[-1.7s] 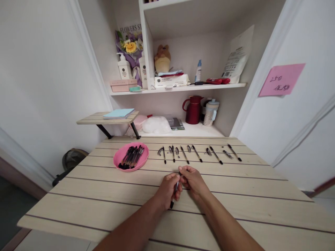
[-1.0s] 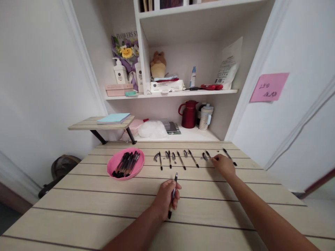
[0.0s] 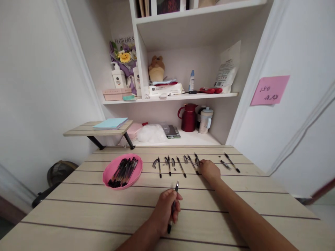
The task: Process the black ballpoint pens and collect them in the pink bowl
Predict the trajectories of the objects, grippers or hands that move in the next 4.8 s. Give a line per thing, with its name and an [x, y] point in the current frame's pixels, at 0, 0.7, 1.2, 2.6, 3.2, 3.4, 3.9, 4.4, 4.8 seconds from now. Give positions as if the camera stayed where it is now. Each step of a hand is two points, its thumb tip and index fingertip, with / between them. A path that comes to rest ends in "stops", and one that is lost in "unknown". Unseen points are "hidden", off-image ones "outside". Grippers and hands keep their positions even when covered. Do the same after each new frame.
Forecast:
black ballpoint pen: [173, 208] [173, 208] [173, 208] [174, 208] [177, 211] [182, 216] [202, 221] [216, 223] [225, 215]
black ballpoint pen: [232, 162] [230, 161] [219, 160] [209, 163] stops
clear and black pen cap: [225, 165] [225, 165] [220, 164] [206, 165] stops
clear and black pen cap: hidden hidden hidden hidden [191, 188] [198, 190] [216, 196] [238, 203] [237, 171]
left hand: [176, 191]/[180, 199] [177, 191]/[181, 199] [177, 191]/[180, 198] [176, 192]/[180, 198] [182, 198]/[186, 205] [186, 199]/[190, 208] [207, 204]/[211, 213] [222, 206]/[228, 212] [226, 198]/[232, 202]
right hand: [202, 165]/[201, 167] [234, 163]/[235, 165] [225, 165]/[222, 167] [214, 157]/[212, 158] [180, 186]/[186, 193] [186, 187]/[187, 194] [209, 191]/[210, 198] [231, 186]/[223, 185] [227, 167]/[228, 173]

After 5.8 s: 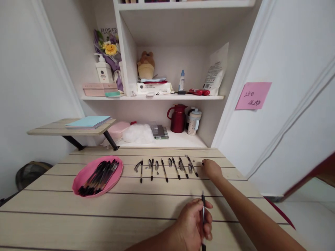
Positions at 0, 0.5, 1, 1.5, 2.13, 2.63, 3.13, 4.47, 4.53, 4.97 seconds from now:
black ballpoint pen: [203, 220] [204, 221] [202, 206] [208, 167] [201, 167] stops
black ballpoint pen: hidden hidden hidden hidden hidden hidden hidden [179, 213] [179, 213] [179, 220]
clear and black pen cap: hidden hidden hidden hidden hidden hidden hidden [184, 191] [184, 191] [193, 187]
left hand: [200, 202]/[209, 207] [201, 200]/[207, 203] [193, 193]/[197, 192] [194, 195]/[202, 193] [200, 200]/[203, 198] [167, 183]/[166, 188] [106, 181]/[102, 183] [185, 204]/[186, 197] [185, 205]/[187, 202] [186, 210]/[185, 210]
right hand: [204, 166]/[202, 167] [199, 163]/[198, 166] [204, 218]/[215, 222] [212, 172]/[213, 177] [212, 170]/[210, 174] [208, 198]/[204, 196] [200, 205]/[199, 204] [184, 184]/[180, 189] [186, 183]/[182, 188] [200, 178]/[194, 179]

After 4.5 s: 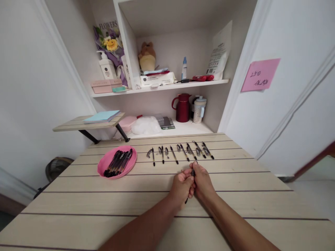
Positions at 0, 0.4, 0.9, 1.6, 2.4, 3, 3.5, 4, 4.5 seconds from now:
clear and black pen cap: [194, 168] [202, 164] [197, 165] [198, 165] [198, 166] [216, 152] [211, 140] [214, 143] [210, 146]
left hand: [195, 178]/[196, 177] [197, 182]/[195, 183] [192, 178]/[188, 180] [189, 174]/[190, 179] [189, 174]/[190, 180] stops
right hand: [195, 161]/[192, 166] [207, 156]/[202, 158] [188, 165]/[192, 170] [190, 163]/[188, 168] [189, 164]/[190, 171] [204, 151]/[206, 152] [208, 143]/[208, 144] [216, 147]/[215, 148] [212, 147]/[214, 150]

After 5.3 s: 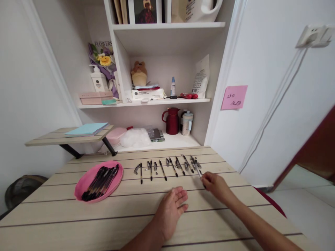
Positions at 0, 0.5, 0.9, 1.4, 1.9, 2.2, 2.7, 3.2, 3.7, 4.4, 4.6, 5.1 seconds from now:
black ballpoint pen: [201, 178] [204, 165] stops
black ballpoint pen: hidden hidden hidden hidden hidden hidden [165, 201] [185, 218] [188, 227] stops
clear and black pen cap: hidden hidden hidden hidden hidden hidden [168, 191] [189, 196] [196, 197] [213, 180] [217, 174] [207, 164]
left hand: [173, 189]/[182, 188] [177, 193]/[182, 192] [180, 195]/[184, 197] [133, 169]/[135, 173] [103, 192]/[103, 186] [103, 185]/[98, 193] [169, 201]/[166, 201] [191, 204]/[192, 208] [194, 213]/[197, 220] [194, 215]/[199, 218] stops
right hand: [202, 179]/[204, 185] [208, 169]/[208, 172] [207, 175]/[207, 182] [181, 215]/[183, 224] [180, 219]/[183, 226] [180, 219]/[184, 227] [173, 196]/[171, 194] [185, 188]/[186, 200] [197, 180]/[198, 186] [216, 186]/[212, 184] [219, 178]/[218, 178] [209, 165]/[208, 167]

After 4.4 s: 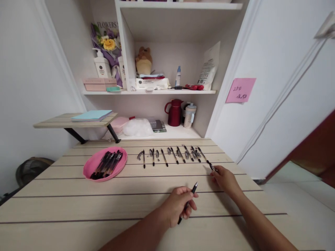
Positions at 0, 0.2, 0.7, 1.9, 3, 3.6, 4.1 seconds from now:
clear and black pen cap: [211, 167] [215, 163] [206, 153] stops
left hand: [193, 194]/[196, 197] [194, 194]/[196, 197] [195, 193]/[197, 197] [189, 187]/[192, 192] stops
right hand: [213, 173]/[210, 171] [217, 166]/[216, 166] [208, 154]/[207, 157] [193, 176]/[188, 180] [199, 171]/[195, 170] [214, 156]/[213, 156] [212, 160]/[213, 161]

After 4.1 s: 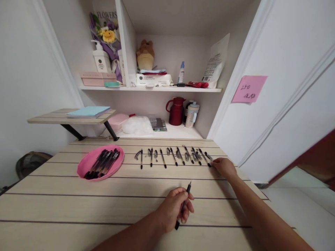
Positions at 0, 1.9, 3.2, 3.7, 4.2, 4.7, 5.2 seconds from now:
black ballpoint pen: [184, 205] [216, 159] stops
black ballpoint pen: hidden hidden [180, 183] [182, 184] [183, 186] [184, 189] [184, 190]
clear and black pen cap: hidden hidden [185, 168] [186, 169] [189, 170] [206, 161] [223, 174]
right hand: [213, 163]/[213, 164] [200, 165]/[200, 168] [185, 163]/[187, 169] [186, 162]/[184, 167] [190, 160]/[188, 165] [209, 155]/[202, 155] [224, 178]/[222, 174]

